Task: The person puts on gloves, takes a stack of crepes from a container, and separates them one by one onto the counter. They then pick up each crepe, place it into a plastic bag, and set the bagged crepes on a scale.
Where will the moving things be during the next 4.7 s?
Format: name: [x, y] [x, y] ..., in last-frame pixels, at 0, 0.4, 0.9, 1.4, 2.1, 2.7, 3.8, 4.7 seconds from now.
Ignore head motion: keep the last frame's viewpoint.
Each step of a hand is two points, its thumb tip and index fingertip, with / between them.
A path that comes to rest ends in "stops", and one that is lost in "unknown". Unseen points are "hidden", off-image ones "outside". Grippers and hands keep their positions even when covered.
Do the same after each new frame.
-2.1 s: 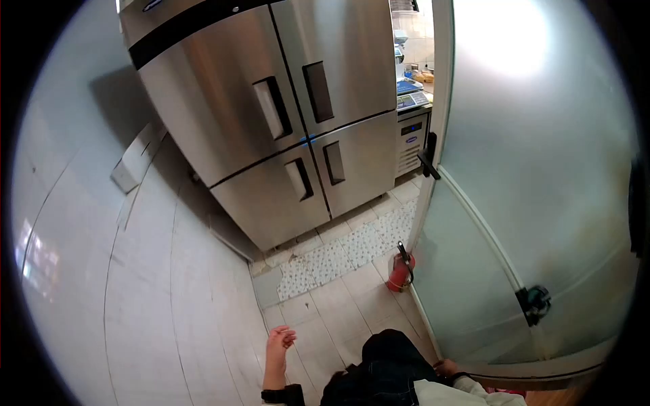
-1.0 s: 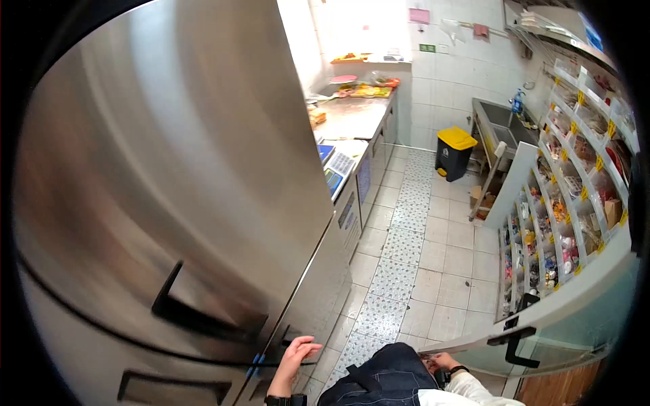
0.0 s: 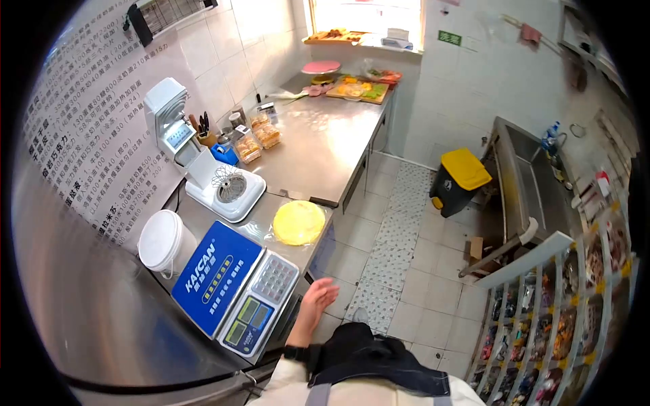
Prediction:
left hand: [324, 287]/[330, 279] [356, 206]/[360, 205] [354, 165]/[353, 163] [361, 104]/[362, 103] [351, 118]/[348, 119] [376, 69]/[355, 64] [360, 82]/[362, 84] [381, 78]/[357, 80]
right hand: [420, 373]/[419, 374] [445, 299]/[443, 301] [457, 158]/[454, 159] [448, 67]/[446, 65] [397, 27]/[398, 25] [382, 41]/[378, 41] [383, 74]/[378, 77] [361, 77]/[368, 82]

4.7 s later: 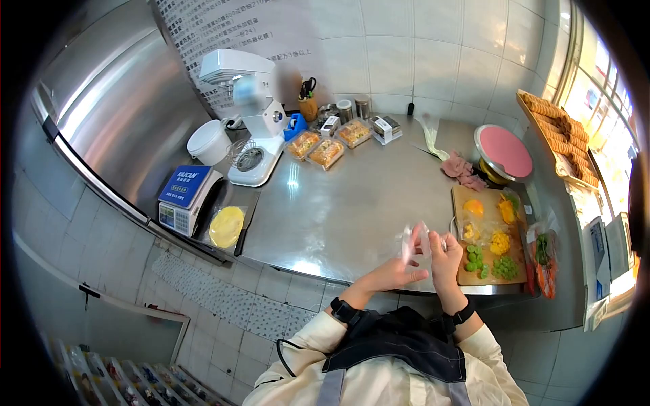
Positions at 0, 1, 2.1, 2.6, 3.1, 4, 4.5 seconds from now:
left hand: [428, 271]/[416, 222] [425, 249]/[420, 247] [475, 244]/[470, 245] [490, 274]/[484, 271] [485, 289]/[481, 285] unknown
right hand: [433, 228]/[435, 247] [434, 252]/[443, 240] [492, 211]/[505, 201] [516, 220]/[548, 201] [549, 232]/[568, 215] [499, 402]/outside [499, 405]/outside

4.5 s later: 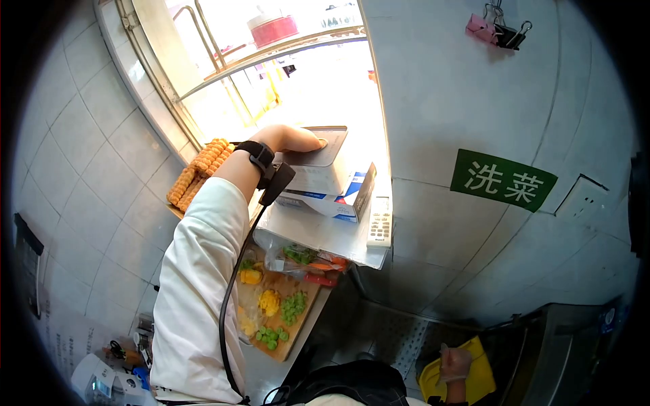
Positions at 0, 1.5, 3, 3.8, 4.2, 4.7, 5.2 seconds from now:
left hand: [321, 141]/[311, 143] [322, 153]/[328, 150] [321, 126]/[315, 140] [326, 147]/[322, 155] [317, 129]/[314, 131] [301, 125]/[302, 108] [299, 122]/[290, 122]
right hand: [445, 347]/[447, 356] [446, 355]/[449, 365] [451, 355]/[454, 365] [449, 360]/[452, 371] [449, 359]/[451, 368] [446, 356]/[448, 365] [455, 336]/[457, 344]

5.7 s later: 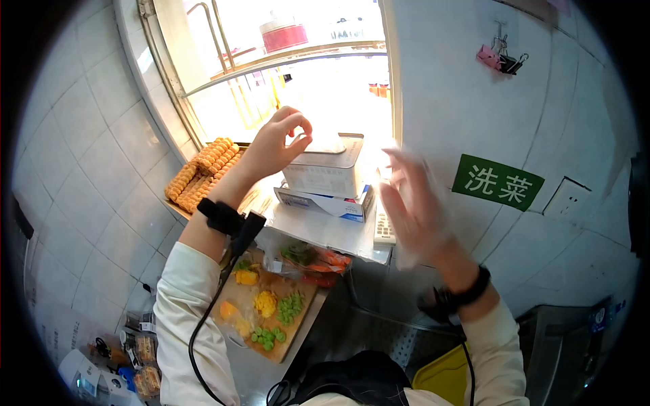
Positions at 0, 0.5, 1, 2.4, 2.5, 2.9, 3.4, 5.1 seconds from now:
left hand: [311, 135]/[307, 131] [300, 162]/[295, 161] [283, 157]/[278, 155] outside outside outside outside outside
right hand: [386, 184]/[389, 152] [321, 132]/[323, 126] [304, 146]/[319, 151] outside outside outside outside unknown

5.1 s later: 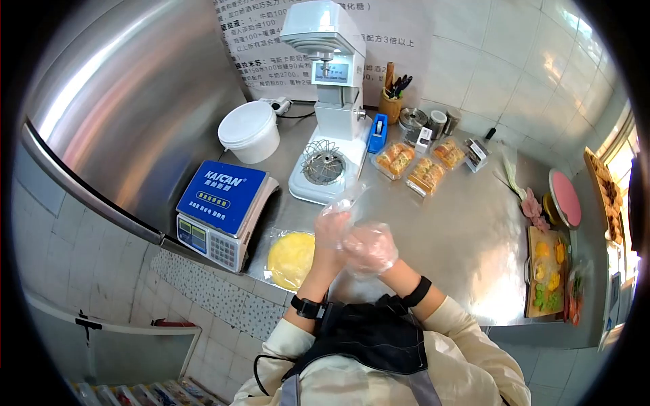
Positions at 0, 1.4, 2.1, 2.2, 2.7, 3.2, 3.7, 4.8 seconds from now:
stack of yellow crepes in clear plastic wrap: [292, 260] [295, 261] [274, 261] [288, 254] [337, 264] [328, 275] [335, 270] [373, 269]
left hand: [356, 231]/[342, 208] [278, 272]/[271, 269] [238, 268]/[252, 250] [246, 269]/[260, 246] [300, 258]/[307, 249] [284, 264]/[299, 254] [299, 238]/[321, 238] [358, 258]/[366, 248]
right hand: [347, 242]/[351, 239] [306, 242]/[311, 222] [309, 261]/[296, 254] [334, 260]/[320, 261] [404, 194]/[405, 174] [378, 221]/[384, 213] [375, 232]/[378, 227] [394, 228]/[392, 222]

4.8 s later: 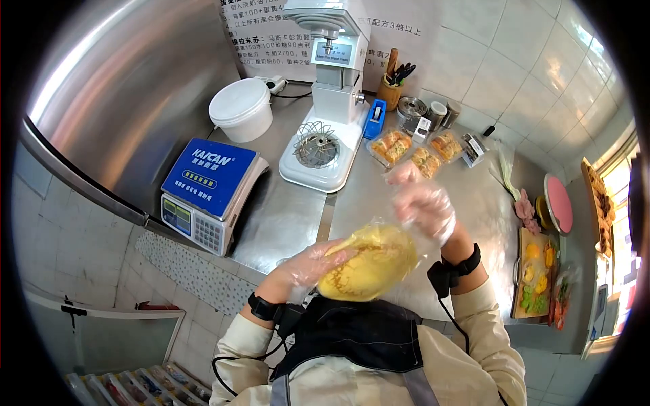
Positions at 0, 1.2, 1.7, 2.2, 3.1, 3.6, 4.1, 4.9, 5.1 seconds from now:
stack of yellow crepes in clear plastic wrap: [368, 262] [342, 246] [341, 258] [331, 249] [362, 274] [371, 280] stops
left hand: [352, 249]/[360, 239] [317, 232]/[324, 225] [319, 244]/[325, 232] [319, 243]/[325, 228] [357, 307]/[370, 282] [355, 268]/[354, 260] [408, 270]/[422, 262] [401, 277]/[398, 278] [394, 269]/[407, 259]
right hand: [394, 220]/[392, 214] [378, 228]/[393, 188] [393, 181]/[393, 182] [403, 223]/[398, 213] [405, 299]/[400, 293] [439, 295]/[431, 295] [420, 268]/[416, 264] [387, 278]/[383, 268] [381, 274]/[382, 259]

